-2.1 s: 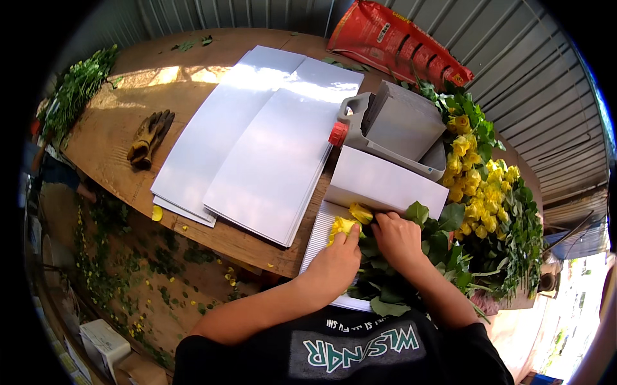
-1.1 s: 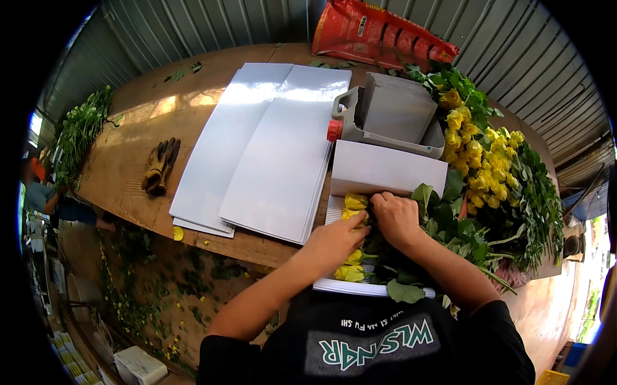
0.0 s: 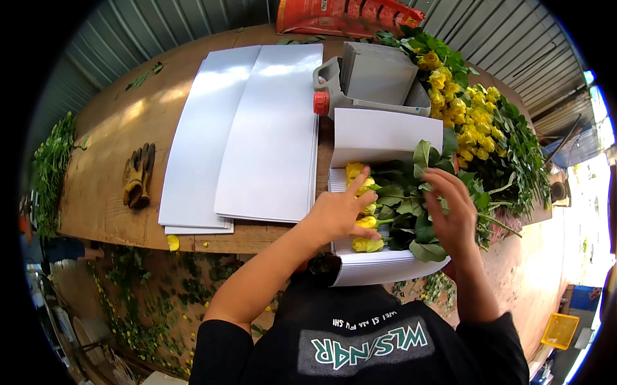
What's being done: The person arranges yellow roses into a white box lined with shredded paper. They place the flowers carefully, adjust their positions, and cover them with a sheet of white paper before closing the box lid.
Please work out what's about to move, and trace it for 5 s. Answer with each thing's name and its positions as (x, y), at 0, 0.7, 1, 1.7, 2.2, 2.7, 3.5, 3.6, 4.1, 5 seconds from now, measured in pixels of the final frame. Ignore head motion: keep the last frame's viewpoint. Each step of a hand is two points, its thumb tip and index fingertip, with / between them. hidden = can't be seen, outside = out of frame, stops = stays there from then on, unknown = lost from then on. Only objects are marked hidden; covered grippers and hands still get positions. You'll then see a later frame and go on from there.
white paper sheet: (388, 269) (405, 289) (396, 207) (391, 201) (391, 212) (391, 195) (383, 191) (383, 185) (375, 188) (377, 190)
pair of yellow roses, one pale: hidden hidden hidden hidden hidden hidden hidden hidden (506, 108) (527, 155)
left hand: (373, 236)/(371, 197) (368, 238)/(371, 195) (369, 217)/(372, 202) (338, 197)/(343, 180) (397, 237)/(404, 196) (387, 237)/(401, 198) (371, 233)/(397, 200) (369, 233)/(395, 200) (386, 247)/(390, 206) unknown
right hand: (432, 196)/(432, 178) (531, 304)/(523, 254) (432, 192)/(444, 193) (422, 194)/(439, 199) (415, 196)/(435, 197) (401, 255)/(401, 238) (392, 250)/(388, 231) (390, 252)/(384, 230) (502, 116)/(499, 107) (525, 152)/(526, 145)

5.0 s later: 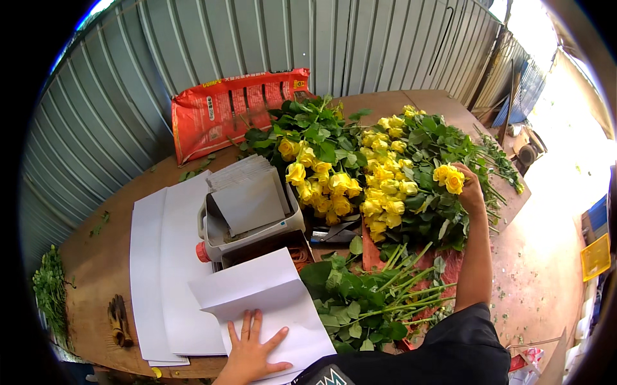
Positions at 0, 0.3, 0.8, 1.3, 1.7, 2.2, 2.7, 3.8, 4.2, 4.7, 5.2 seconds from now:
white paper sheet: (276, 315) (276, 316) (289, 292) (290, 275) (288, 289) (280, 294) (272, 302) (268, 293) stops
pair of yellow roses, one pale: (450, 183) (472, 208) (292, 372) (291, 349) (287, 355) (282, 359) (281, 363) (281, 361) (284, 360) stops
pair of yellow roses: hidden hidden hidden hidden hidden hidden (422, 188) (492, 214) (493, 230) (463, 251) (263, 329)
right hand: (446, 181)/(444, 171) (464, 201)/(466, 186) (308, 370)/(290, 360) (294, 344)/(288, 338) (291, 365)/(287, 346) (285, 369)/(282, 350) (428, 189)/(427, 183) (484, 210)/(487, 197) (488, 215)/(489, 201) (448, 247)/(462, 221) (270, 344)/(250, 317)

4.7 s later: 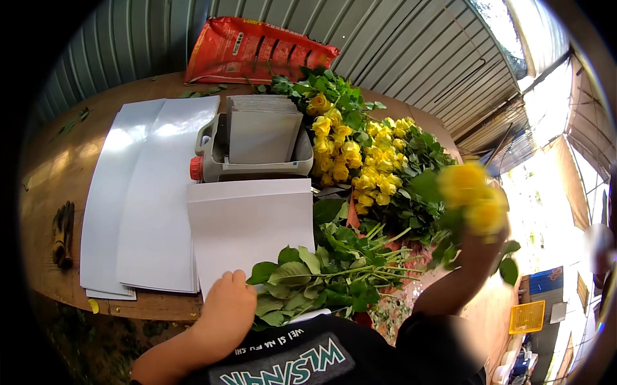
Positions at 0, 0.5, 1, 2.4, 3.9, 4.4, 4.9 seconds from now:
pair of yellow roses, one pale: (270, 308) (267, 306) (264, 305) (268, 305) (251, 302) stops
pair of yellow roses: (469, 212) (258, 259) (245, 245) stops
single yellow rose: hidden hidden (394, 188) (430, 201) (221, 290) (237, 279) (232, 281)
left hand: (243, 304)/(243, 300) (255, 309)/(252, 304) (252, 316)/(250, 314) (252, 317)/(250, 314) (275, 325)/(265, 313) (277, 324)/(267, 313) (272, 321)/(264, 307)
right hand: (458, 206)/(468, 193) (257, 280)/(246, 243) (394, 202)/(394, 195) (424, 199)/(423, 194) (259, 283)/(251, 271) (270, 290)/(270, 282) (264, 289)/(268, 284)

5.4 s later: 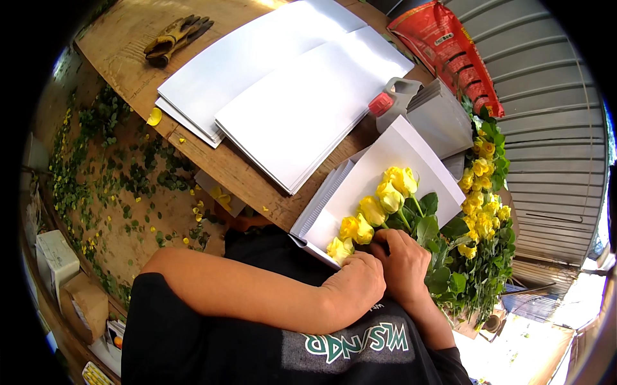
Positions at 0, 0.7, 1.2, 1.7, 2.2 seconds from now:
pair of yellow roses, one pale: (355, 241) (348, 241) (344, 238) (354, 220) (354, 221)
single yellow rose: (380, 219) (380, 219) (375, 222) (387, 208) (399, 213)
left hand: (352, 279)/(352, 267) (350, 273)/(354, 256) (351, 271)/(350, 261) (355, 256)/(361, 243) (355, 261)/(358, 249)
right hand: (375, 244)/(380, 238) (372, 253)/(368, 241) (379, 235)/(383, 228) (379, 239)/(377, 230) (398, 224)/(401, 214)

